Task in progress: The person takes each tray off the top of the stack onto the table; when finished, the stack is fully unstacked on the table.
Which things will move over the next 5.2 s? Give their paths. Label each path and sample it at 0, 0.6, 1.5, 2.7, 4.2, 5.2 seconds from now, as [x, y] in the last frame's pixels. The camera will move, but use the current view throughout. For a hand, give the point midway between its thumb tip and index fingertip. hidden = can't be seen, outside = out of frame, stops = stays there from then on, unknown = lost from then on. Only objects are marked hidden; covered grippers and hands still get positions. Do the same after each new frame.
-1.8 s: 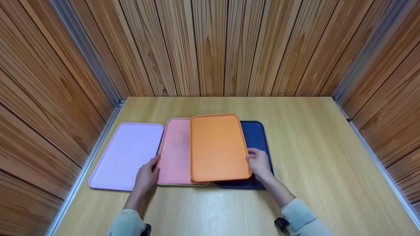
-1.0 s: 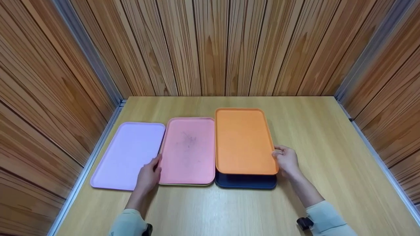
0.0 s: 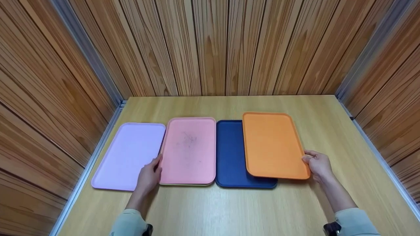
orange tray: [274, 144] [289, 148] [300, 153] [303, 154] stops
right hand: [306, 156] [322, 160] [335, 164] [339, 163] unknown

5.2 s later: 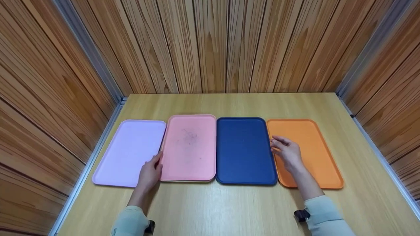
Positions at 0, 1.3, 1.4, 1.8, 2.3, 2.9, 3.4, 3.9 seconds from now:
right hand: [276, 139] [237, 145] [234, 146] [225, 152] [219, 154] [216, 155] [218, 155] [218, 145]

